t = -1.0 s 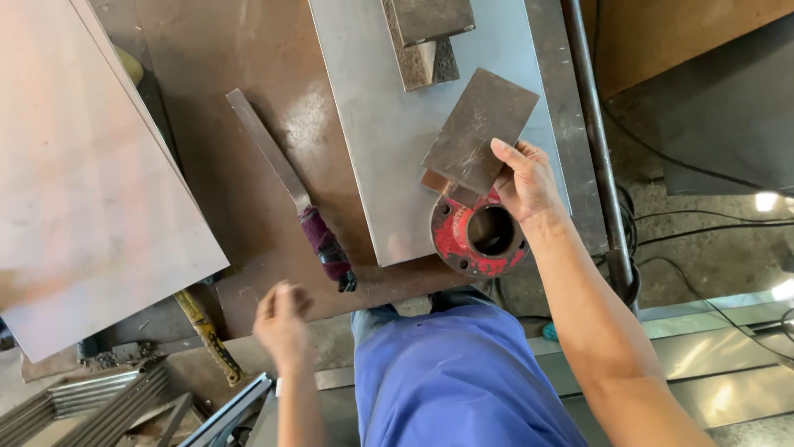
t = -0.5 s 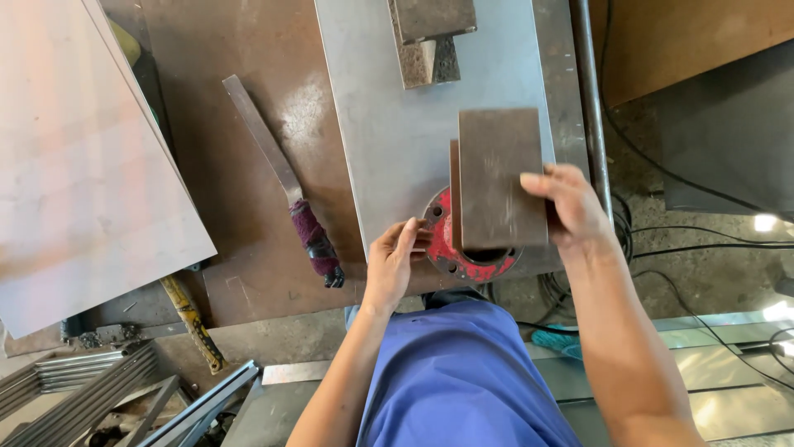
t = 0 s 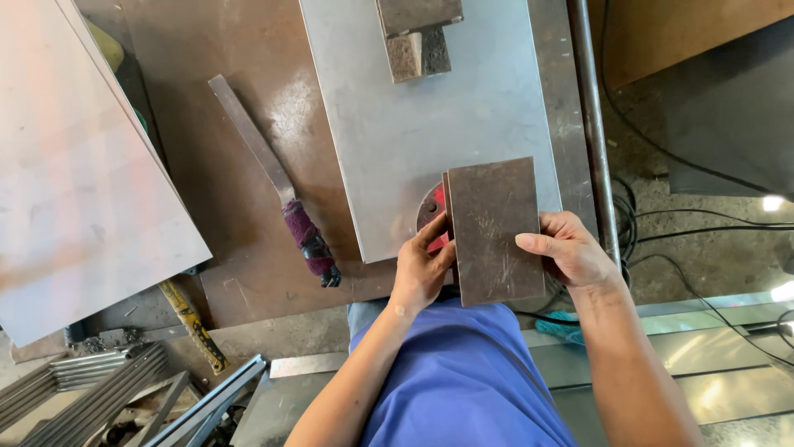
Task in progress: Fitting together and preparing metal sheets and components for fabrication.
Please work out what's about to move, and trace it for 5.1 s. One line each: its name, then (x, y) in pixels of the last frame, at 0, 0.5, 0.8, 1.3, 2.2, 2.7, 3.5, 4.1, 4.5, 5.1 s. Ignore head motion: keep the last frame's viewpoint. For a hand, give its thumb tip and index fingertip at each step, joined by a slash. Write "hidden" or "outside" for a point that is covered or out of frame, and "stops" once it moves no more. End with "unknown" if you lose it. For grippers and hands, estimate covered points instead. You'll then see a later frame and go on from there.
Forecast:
black welding clamp with cable: hidden hidden hidden hidden hidden hidden (603, 288) (640, 259) (647, 316) (638, 272)
left hand: (457, 242)/(448, 214) (366, 251)/(355, 245) (362, 266)/(361, 261) (345, 223)/(337, 218) (307, 77)/(307, 87) (309, 163)/(295, 149) (365, 285)/(362, 281) (359, 335)/(355, 333) (349, 309)/(345, 308) (379, 309)/(372, 311)
right hand: (524, 242)/(508, 233) (560, 206)/(566, 203) (560, 215)/(563, 213) (564, 150)/(568, 149) (515, 28)/(519, 37) (633, 140)/(630, 143) (625, 255)/(613, 269) (654, 266)/(644, 263) (643, 335)/(646, 338) (628, 287)/(629, 285)

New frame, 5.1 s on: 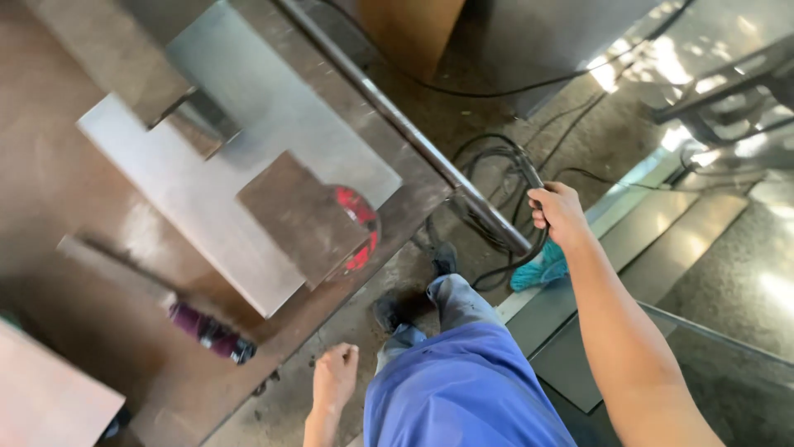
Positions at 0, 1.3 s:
left hand: (352, 344)/(350, 351) (535, 251)/(526, 237)

